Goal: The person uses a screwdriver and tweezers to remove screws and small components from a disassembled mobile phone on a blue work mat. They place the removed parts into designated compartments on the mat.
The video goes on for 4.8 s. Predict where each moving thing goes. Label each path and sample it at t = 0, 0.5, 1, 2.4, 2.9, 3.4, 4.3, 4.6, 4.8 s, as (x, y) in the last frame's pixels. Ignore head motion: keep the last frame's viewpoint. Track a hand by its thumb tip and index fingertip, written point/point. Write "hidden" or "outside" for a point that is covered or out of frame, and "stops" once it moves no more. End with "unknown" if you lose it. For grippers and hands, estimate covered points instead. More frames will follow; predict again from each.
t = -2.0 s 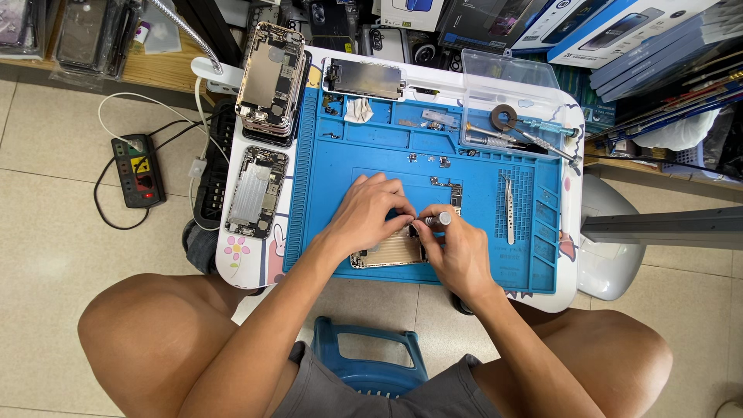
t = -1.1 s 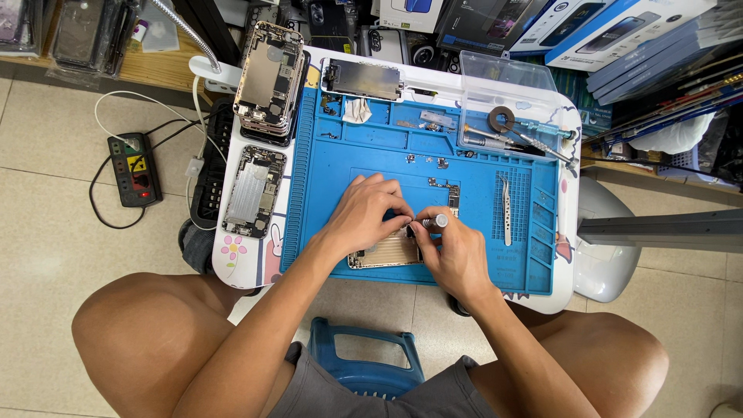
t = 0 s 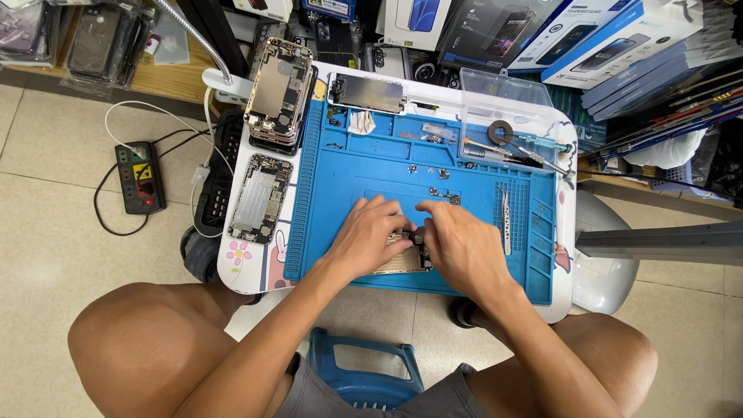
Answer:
open phone housing: (395, 254) (394, 254) (396, 254) (398, 254) (400, 253) (398, 253) (411, 254) stops
silver screwdriver: hidden hidden hidden (456, 236) (452, 236) (460, 234) (577, 169) (578, 144) (554, 136)
left hand: (408, 244)/(403, 234) (408, 244)/(408, 232) (408, 245)/(408, 234) (411, 243)/(412, 231) (403, 251)/(408, 230) (393, 258)/(400, 237) (419, 280)/(414, 238) stops
right hand: (430, 217)/(419, 209) (427, 221)/(419, 214) (424, 221)/(418, 212) (439, 231)/(446, 219) (435, 232)/(441, 218) (440, 230)/(447, 216) (563, 159)/(572, 158) (567, 143)/(568, 135) (555, 140)/(552, 130)

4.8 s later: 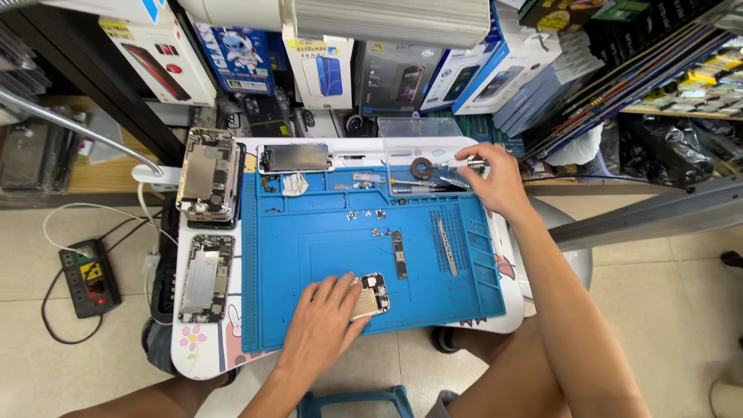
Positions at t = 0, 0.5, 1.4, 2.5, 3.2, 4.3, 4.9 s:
open phone housing: (360, 297) (360, 297) (358, 295) (340, 278) stops
metal tweezers: (447, 246) (447, 246) (447, 246) (449, 241) (464, 254) (384, 286) (380, 286)
left hand: (369, 318)/(359, 284) (370, 317)/(358, 286) (365, 316)/(357, 290) (353, 296)/(349, 276) stops
right hand: (462, 167)/(458, 160) (460, 162)/(450, 158) (452, 238)/(452, 229) (451, 266)/(449, 265) (468, 255)/(466, 240) (367, 282)/(363, 278) (364, 281)/(360, 278)

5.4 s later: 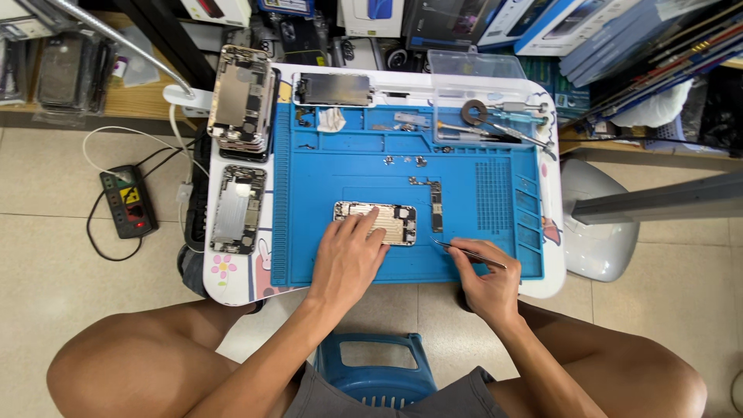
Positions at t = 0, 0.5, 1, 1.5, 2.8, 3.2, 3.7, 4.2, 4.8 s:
metal tweezers: (472, 255) (481, 257) (481, 256) (488, 259) (486, 206) stops
light blue screwdriver: (518, 117) (518, 117) (518, 117) (518, 117) (518, 117) (518, 117) (523, 116) (549, 121) (464, 178)
left hand: (385, 245)/(382, 234) (397, 250)/(399, 224) stops
right hand: (451, 246)/(449, 243) (465, 248)/(463, 244) (466, 248)/(463, 245) (465, 249)/(466, 244) (552, 129)/(557, 115) (547, 128)/(550, 115) (546, 124)/(550, 115) (594, 123)/(582, 108) (458, 179)/(471, 168)

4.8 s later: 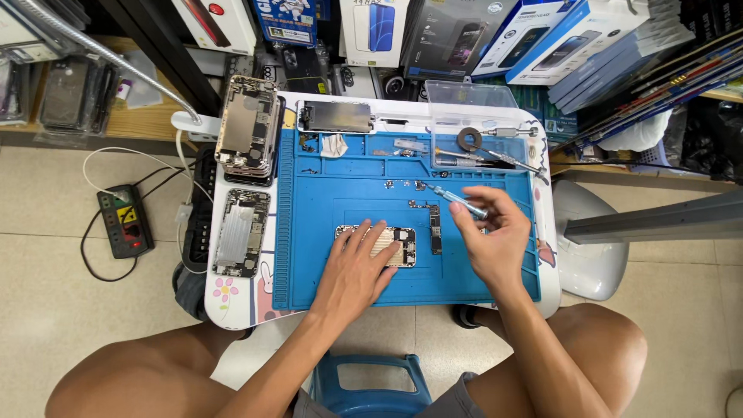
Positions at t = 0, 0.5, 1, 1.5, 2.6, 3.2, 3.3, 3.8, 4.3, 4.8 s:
light blue screwdriver: (461, 202) (444, 226) (427, 234) (453, 216) (424, 235) (422, 236) (421, 236) (417, 231) (402, 236) hidden
right hand: (455, 203)/(467, 193) (430, 222)/(440, 222) (415, 235)/(426, 233) (442, 212)/(450, 212) (410, 234)/(420, 232) (407, 235)/(417, 233) (407, 235)/(417, 234) (401, 232)/(406, 221) (408, 221)/(404, 213) (404, 230)/(397, 218)

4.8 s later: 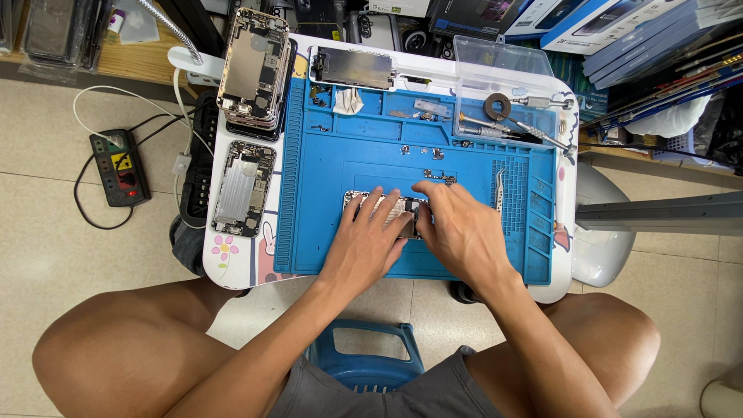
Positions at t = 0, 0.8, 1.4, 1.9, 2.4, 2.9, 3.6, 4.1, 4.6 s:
right hand: (422, 202)/(416, 188) (423, 198)/(415, 185) (422, 198)/(420, 190) (423, 200)/(422, 191) (418, 203)/(417, 192) (422, 203)/(421, 196) (423, 208)/(423, 197) (428, 212)/(426, 202) (427, 214)/(425, 205)

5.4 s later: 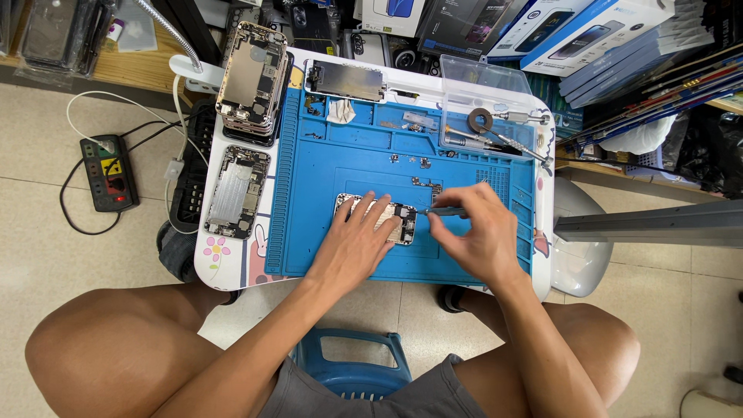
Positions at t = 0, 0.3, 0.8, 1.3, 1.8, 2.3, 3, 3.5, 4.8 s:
metal tweezers: (488, 198) (488, 198) (488, 198) (488, 198) (488, 198) (488, 198) (488, 198) (492, 210) (512, 256)
light blue screwdriver: (446, 211) (488, 210) (489, 217) (503, 203) (537, 126) (527, 133) stops
left hand: (392, 242)/(397, 221) (387, 230)/(395, 206) (435, 218)/(443, 209) (423, 207)/(425, 210) (424, 244)/(423, 239) (418, 237)/(423, 242) (426, 240)/(427, 238) (423, 249)/(425, 240) (417, 247)/(415, 245)
right hand: (432, 215)/(435, 203) (475, 203)/(490, 195) (478, 212)/(487, 209) (484, 193)/(493, 193) (536, 127)/(538, 119) (531, 137)/(526, 128) (542, 175)/(529, 167) (482, 226)/(489, 211) (502, 252)/(504, 244)

